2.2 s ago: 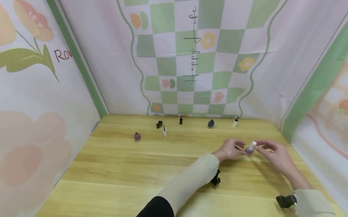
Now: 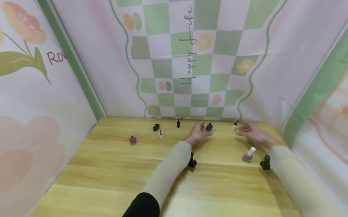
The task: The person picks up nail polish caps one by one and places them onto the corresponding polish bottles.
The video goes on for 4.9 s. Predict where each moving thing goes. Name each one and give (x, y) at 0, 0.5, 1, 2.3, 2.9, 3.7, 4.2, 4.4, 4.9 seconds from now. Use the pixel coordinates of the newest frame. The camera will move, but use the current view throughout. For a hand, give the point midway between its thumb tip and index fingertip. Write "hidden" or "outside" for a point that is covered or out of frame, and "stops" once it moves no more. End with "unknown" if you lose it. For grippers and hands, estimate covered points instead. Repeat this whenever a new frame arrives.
dark blue nail polish bottle: (209, 127) (209, 127) (209, 127) (208, 128) (208, 131) (198, 133) (190, 134) (187, 134) (183, 136)
white nail polish cap with brush: (234, 126) (234, 126) (234, 126) (244, 128) (250, 128) (247, 126) (233, 127) (226, 127) (213, 130)
left hand: (215, 127) (216, 128) (217, 127) (217, 129) (217, 133) (207, 136) (199, 136) (197, 136) (193, 138)
right hand: (246, 128) (243, 127) (241, 125) (250, 127) (257, 128) (254, 127) (239, 128) (233, 128) (220, 132)

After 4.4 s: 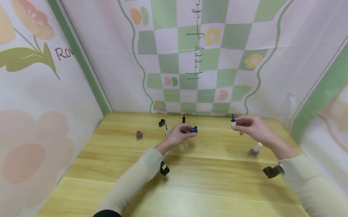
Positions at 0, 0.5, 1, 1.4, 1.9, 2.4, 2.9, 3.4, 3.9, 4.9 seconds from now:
dark blue nail polish bottle: (194, 130) (189, 132) (187, 132) (188, 134) (187, 135) (187, 136) stops
white nail polish cap with brush: (233, 123) (220, 126) (210, 129) (207, 132) (206, 132) (205, 133) (204, 132) (203, 132) (202, 131) (199, 132)
left hand: (203, 132) (199, 134) (197, 135) (197, 136) (196, 137) stops
right hand: (240, 125) (227, 128) (218, 132) (216, 135) (215, 134) (214, 133) (213, 132) (211, 131) (210, 131) (207, 132)

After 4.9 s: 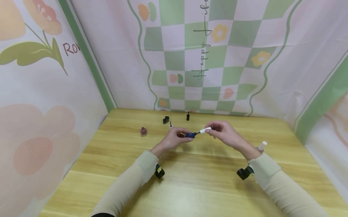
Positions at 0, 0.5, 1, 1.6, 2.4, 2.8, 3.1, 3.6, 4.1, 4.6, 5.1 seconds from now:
white nail polish cap with brush: (204, 130) (203, 131) (202, 131) (199, 132) stops

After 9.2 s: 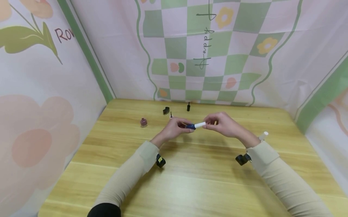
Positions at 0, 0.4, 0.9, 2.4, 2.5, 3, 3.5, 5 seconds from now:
dark blue nail polish bottle: (190, 127) (190, 127) (191, 127) (192, 129) (192, 129) (196, 128) (200, 127) (208, 115)
white nail polish cap with brush: (200, 125) (200, 125) (200, 125) (198, 126) (198, 126) (200, 124) (202, 121) (209, 109)
left hand: (201, 128) (201, 128) (202, 128) (202, 131) (202, 131) (205, 131) (209, 129) (216, 115)
right hand: (210, 126) (211, 127) (211, 126) (210, 125) (210, 125) (209, 122) (209, 119) (218, 108)

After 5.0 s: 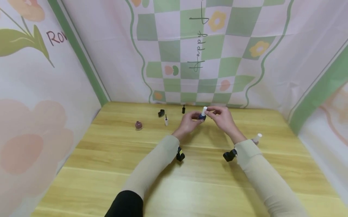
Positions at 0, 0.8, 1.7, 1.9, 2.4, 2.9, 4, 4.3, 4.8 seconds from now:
dark blue nail polish bottle: (202, 117) (206, 109) (207, 111) stops
white nail polish cap with brush: (204, 111) (208, 104) stops
left hand: (210, 117) (214, 110) (213, 111) (214, 111) (211, 110) (208, 115) (186, 132) (173, 132) (145, 128)
right hand: (213, 110) (217, 103) (217, 105) (217, 105) (221, 105) (220, 109) (206, 123) (197, 124) (183, 122)

